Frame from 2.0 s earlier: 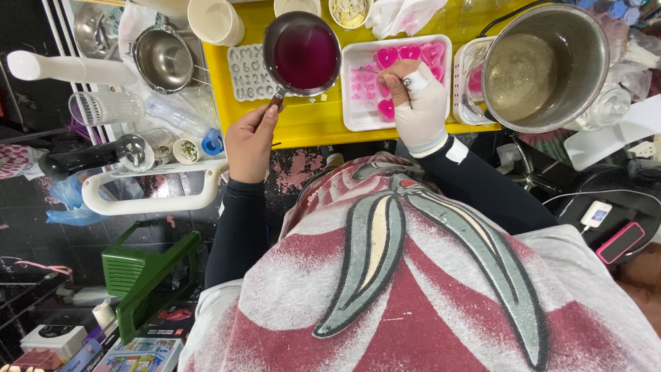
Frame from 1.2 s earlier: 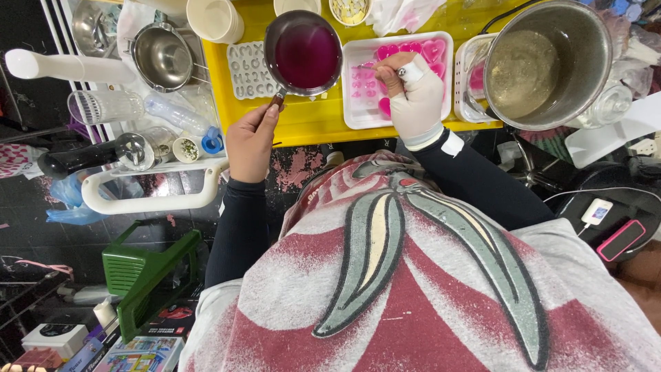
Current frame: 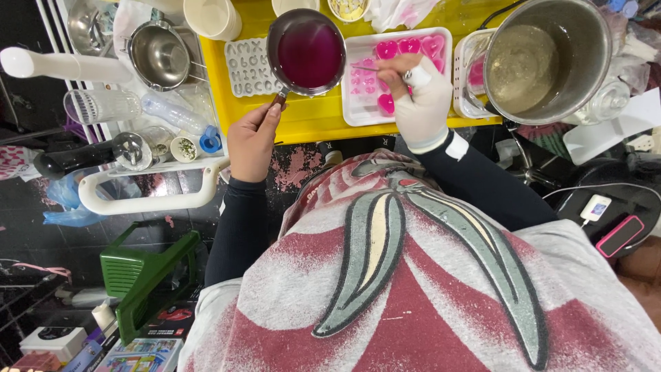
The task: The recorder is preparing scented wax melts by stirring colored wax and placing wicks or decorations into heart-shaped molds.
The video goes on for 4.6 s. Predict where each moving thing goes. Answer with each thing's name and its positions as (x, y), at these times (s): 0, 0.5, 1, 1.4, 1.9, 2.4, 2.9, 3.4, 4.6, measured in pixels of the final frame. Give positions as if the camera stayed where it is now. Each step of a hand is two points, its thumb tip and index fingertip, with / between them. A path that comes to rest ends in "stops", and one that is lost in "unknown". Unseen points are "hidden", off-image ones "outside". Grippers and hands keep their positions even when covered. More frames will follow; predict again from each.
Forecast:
small steel saucepan with wooden handle: (307, 52) (308, 49) (309, 51) (311, 59) (310, 56) (307, 56) (305, 56) (323, 64) (326, 65)
thin metal stirring rod: (378, 70) (388, 87) (378, 74) (385, 102) (375, 125) (375, 120) (374, 116) (392, 106) (378, 110)
left hand: (276, 109)/(282, 104) (277, 106)/(283, 103) (278, 109)/(284, 104) (278, 111)/(282, 107) (277, 110)/(280, 105) (276, 111)/(279, 105) (275, 112)/(278, 106) (289, 113)/(288, 105) (291, 111)/(287, 102)
right hand: (380, 75)/(381, 67) (391, 92)/(390, 88) (381, 76)/(384, 73) (394, 110)/(384, 106) (390, 150)/(379, 145) (396, 143)/(379, 138) (392, 138)/(377, 134) (408, 126)/(405, 125) (396, 122)/(394, 122)

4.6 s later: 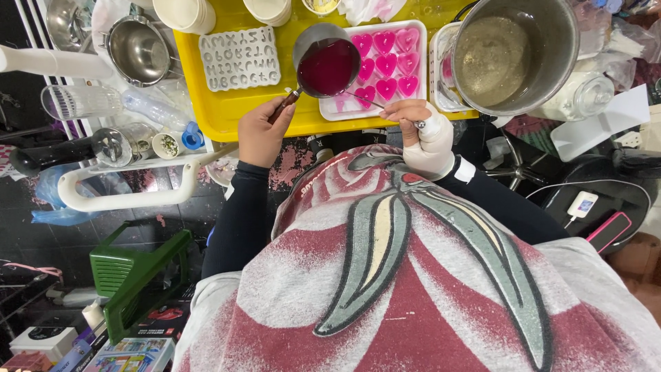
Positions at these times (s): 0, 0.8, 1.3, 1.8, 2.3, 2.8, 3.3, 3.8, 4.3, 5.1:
small steel saucepan with wooden handle: (326, 61) (314, 59) (317, 49) (503, 26) (532, 54) (509, 54) (504, 51) (509, 41) (530, 59) (530, 59)
thin metal stirring rod: (380, 106) (371, 107) (419, 115) outside (654, 132) (626, 121) (596, 123) (594, 98) (433, 125) (384, 107)
left hand: (291, 108)/(286, 98) (279, 106)/(278, 101) (271, 108)/(278, 108) (385, 56)/(383, 63) (452, 51)/(427, 60) (441, 46)/(415, 54) (441, 34)/(410, 35) (446, 16)/(424, 2) (381, 12)/outside (340, 111)/(333, 101)
right hand: (398, 119)/(396, 118) (388, 118)/(384, 118) (437, 126)/(431, 125) outside outside outside outside/(657, 143) (645, 132)/(639, 117) (451, 130)/(446, 130) (393, 113)/(391, 110)

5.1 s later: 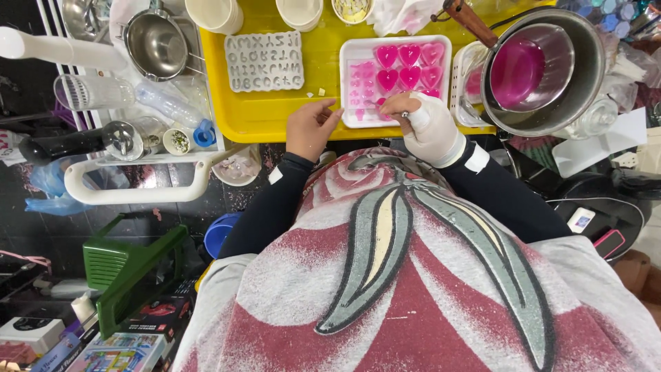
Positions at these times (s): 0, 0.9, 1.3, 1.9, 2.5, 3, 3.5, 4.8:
small steel saucepan with wooden handle: (530, 68) (530, 68) (530, 68) (530, 68) (530, 68) (530, 68) (530, 68) (525, 56)
thin metal stirring rod: (383, 107) (375, 111) (372, 103) (378, 102) (369, 108) (358, 111) (354, 109) (604, 121)
left hand: (340, 111)/(333, 100) (342, 114)/(336, 101) (342, 113)/(336, 100) (342, 113)/(336, 100) (341, 113)/(335, 101) (341, 113)/(335, 101) (340, 113)/(335, 101) (491, 27)/outside
right hand: (392, 114)/(390, 110) (377, 118)/(380, 116) (370, 106)/(376, 100) (383, 107)/(388, 104) (376, 110)/(374, 106) (356, 115)/(366, 109) (361, 114)/(355, 113) (637, 138)/(651, 133)

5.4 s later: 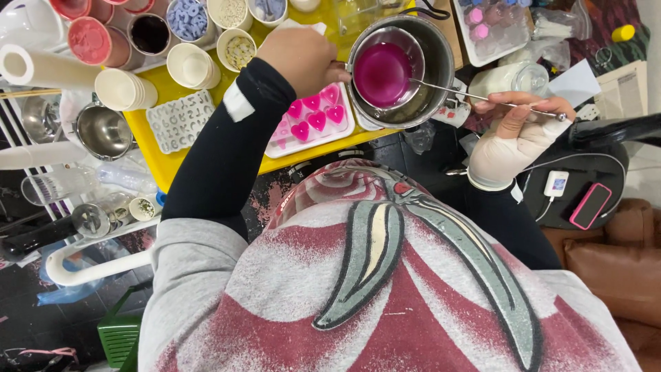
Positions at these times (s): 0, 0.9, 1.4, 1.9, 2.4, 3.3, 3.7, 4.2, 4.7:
small steel saucepan with wooden handle: (387, 68) (396, 66) (403, 69) stops
thin metal stirring rod: (485, 99) (480, 102) (419, 131) (303, 124) (297, 137) (302, 141) (301, 150) (299, 142) (292, 134)
left hand: (348, 79)/(319, 69) (355, 33)/(353, 17) (306, 57)/(294, 30) (272, 146)/(264, 136) (276, 144)/(268, 132) (275, 143)/(266, 129) stops
right hand: (523, 109)/(534, 106) (519, 111)/(530, 105) (450, 146)/(463, 132) (319, 130)/(323, 129) (314, 141)/(314, 142) (321, 146)/(319, 152) (313, 160)/(310, 160) (319, 155)/(311, 157) (311, 146)/(300, 146)

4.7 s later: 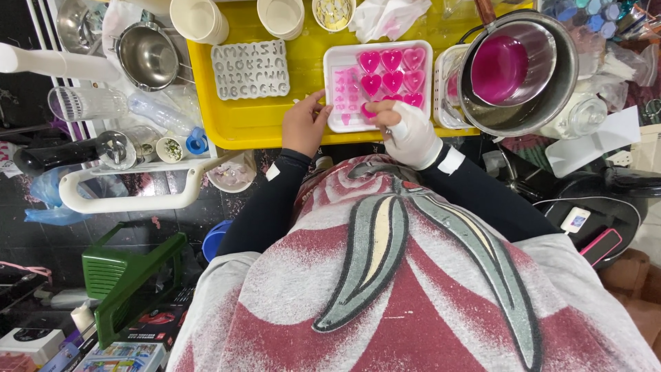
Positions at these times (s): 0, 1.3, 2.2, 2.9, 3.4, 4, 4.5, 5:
thin metal stirring rod: (369, 104) (368, 103) (375, 134) (375, 134) (374, 127) (370, 111) (365, 99) (374, 110)
right hand: (382, 122)/(376, 119) (385, 124)/(380, 122) (386, 155)/(387, 152) (383, 149)/(391, 152) (387, 142)/(387, 145) (383, 130)/(386, 133) (379, 121)/(381, 124) (381, 123)/(390, 129)

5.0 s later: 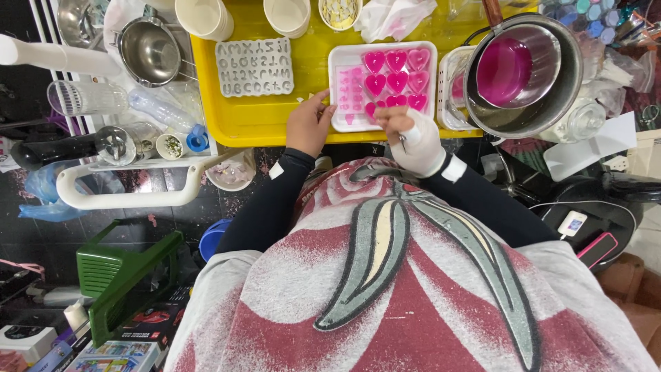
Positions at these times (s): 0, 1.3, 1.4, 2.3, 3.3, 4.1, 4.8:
thin metal stirring rod: (378, 111) (357, 113) (360, 114) (367, 116) (366, 122) (376, 116) (374, 130)
right hand: (385, 123)/(393, 130) (359, 135)/(359, 134) (367, 133)/(365, 132) (371, 132)/(370, 132) (369, 139)/(369, 140) (376, 135)/(376, 135) (377, 146)/(379, 147)

